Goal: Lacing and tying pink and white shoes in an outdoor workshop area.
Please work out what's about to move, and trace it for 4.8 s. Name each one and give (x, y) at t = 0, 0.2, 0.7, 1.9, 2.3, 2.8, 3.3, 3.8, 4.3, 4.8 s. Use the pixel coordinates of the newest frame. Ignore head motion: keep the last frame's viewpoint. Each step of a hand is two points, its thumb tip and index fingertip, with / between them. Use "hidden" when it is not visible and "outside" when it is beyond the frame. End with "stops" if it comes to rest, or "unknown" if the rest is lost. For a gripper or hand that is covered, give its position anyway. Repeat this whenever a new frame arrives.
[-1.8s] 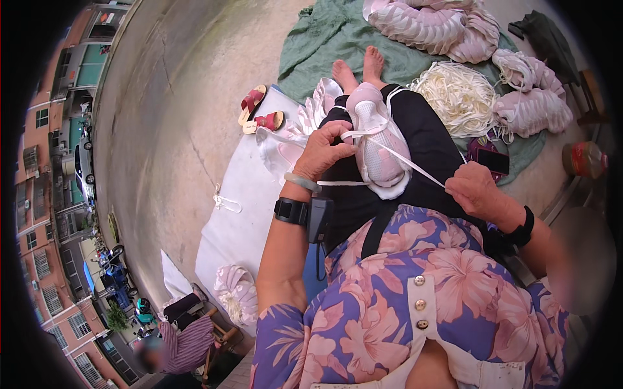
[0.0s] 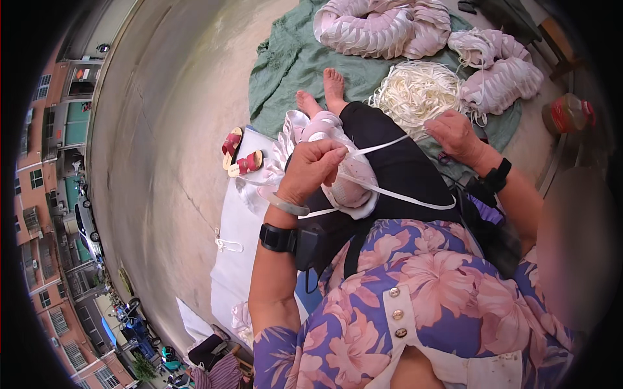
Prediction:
pink and white shoe upper: (346, 177) (346, 177) (346, 177) (341, 163) stops
white shoelace: (362, 165) (370, 142) (356, 143) (345, 143) (346, 140) (341, 139) (340, 139) (344, 145) (341, 143) (341, 156)
left hand: (342, 152)/(345, 157) (324, 143)/(328, 145) (311, 109)/(311, 100) (344, 166)/(326, 146) (346, 165)/(327, 146) (347, 158)/(331, 139) (349, 157)/(332, 138) (352, 160)/(324, 137) (353, 159)/(328, 134) (339, 164)/(316, 137)
right hand: (431, 133)/(430, 127) (456, 128)/(454, 123) (451, 133)/(457, 139) (347, 141)/(351, 141) (344, 139)/(349, 138) (349, 149)/(347, 142) (344, 150)/(345, 143) (347, 139)/(354, 138) (342, 146)/(349, 143) (351, 167)/(349, 147)

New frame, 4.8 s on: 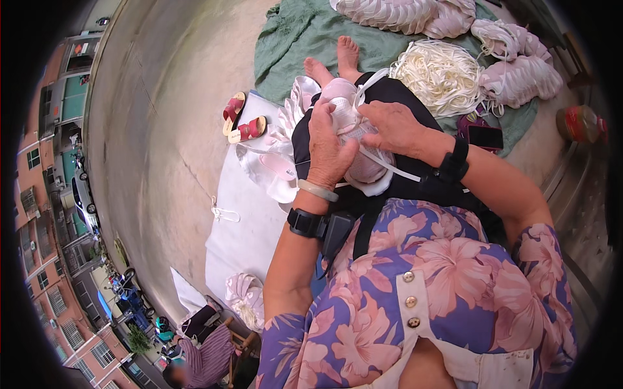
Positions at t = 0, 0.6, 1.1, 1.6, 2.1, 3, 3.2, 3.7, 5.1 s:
pink and white shoe upper: (358, 134) (357, 135) (354, 136) (356, 135) (356, 135) (355, 137) (356, 137) (354, 139) (354, 155)
white shoelace: (357, 126) (357, 123) (355, 122) (359, 119) (333, 135) (329, 149) (334, 144) (340, 145) (341, 144)
left hand: (355, 136)/(332, 103) (354, 130)/(331, 112) (353, 137)/(350, 134) (359, 130)/(357, 132) (255, 241)/(254, 245) (168, 294)/(173, 291) (185, 288)/(190, 286) (222, 310)/(228, 313) (242, 141)/(252, 141)
right hand: (367, 139)/(367, 119) (367, 133)/(368, 118) (364, 130)/(364, 122) (368, 131)/(367, 124) (365, 125)/(366, 109) (353, 112)/(350, 106) (366, 107)/(358, 101) (363, 124)/(359, 119) unknown

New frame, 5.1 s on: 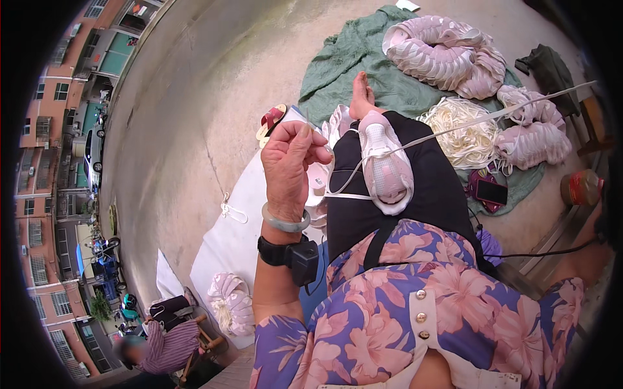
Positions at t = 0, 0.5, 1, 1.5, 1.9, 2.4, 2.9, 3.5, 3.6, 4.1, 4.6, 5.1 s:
white shoelace: (385, 154) (398, 145) (392, 144) (384, 151) (421, 186) (396, 181) stops
left hand: (304, 127)/(311, 131) (388, 132)/(393, 139) (392, 139)/(398, 148) (395, 149)/(382, 124) (418, 203)/(416, 209) (428, 221)/(415, 235) (429, 211)/(419, 225) (437, 211)/(425, 226) (437, 211)/(425, 226) (438, 212)/(429, 227) (435, 223)/(427, 220) (435, 229)/(425, 229)

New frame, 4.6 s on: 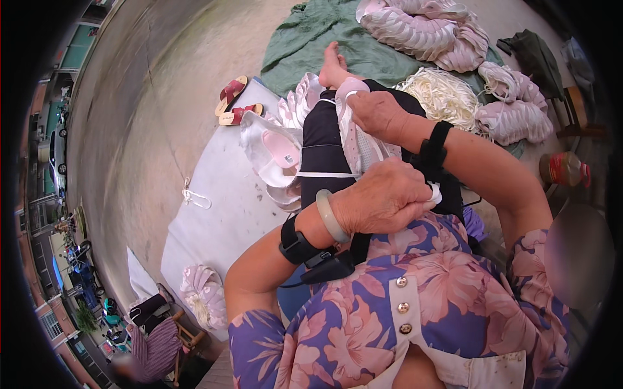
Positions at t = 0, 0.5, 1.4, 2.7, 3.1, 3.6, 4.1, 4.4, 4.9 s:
white shoelace: (373, 151) (373, 151) (381, 144) (381, 153) (380, 152) (357, 133) stops
left hand: (426, 205)/(416, 202) (424, 211)/(413, 212) (430, 207)/(425, 222) (462, 232)/(441, 227) (445, 238)/(430, 235) (229, 176)/(235, 184) (329, 156)/(331, 137) (294, 165)/(294, 161) (186, 219)/(186, 221)
right hand: (357, 116)/(359, 113) (365, 128)/(366, 123) (340, 109)/(355, 103) (368, 159)/(355, 136) (374, 172)/(370, 161) (455, 142)/(460, 138) (396, 132)/(390, 122) (427, 140)/(429, 136) unknown

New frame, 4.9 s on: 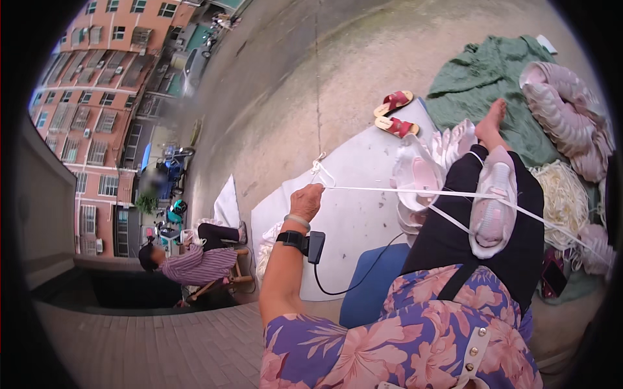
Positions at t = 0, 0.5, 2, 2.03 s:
white shoelace: (490, 196) (478, 196) (502, 193) (502, 194)
left hand: (320, 189)/(319, 190) (340, 166)/(340, 174) (487, 209)/(497, 202) (487, 208)/(497, 200)

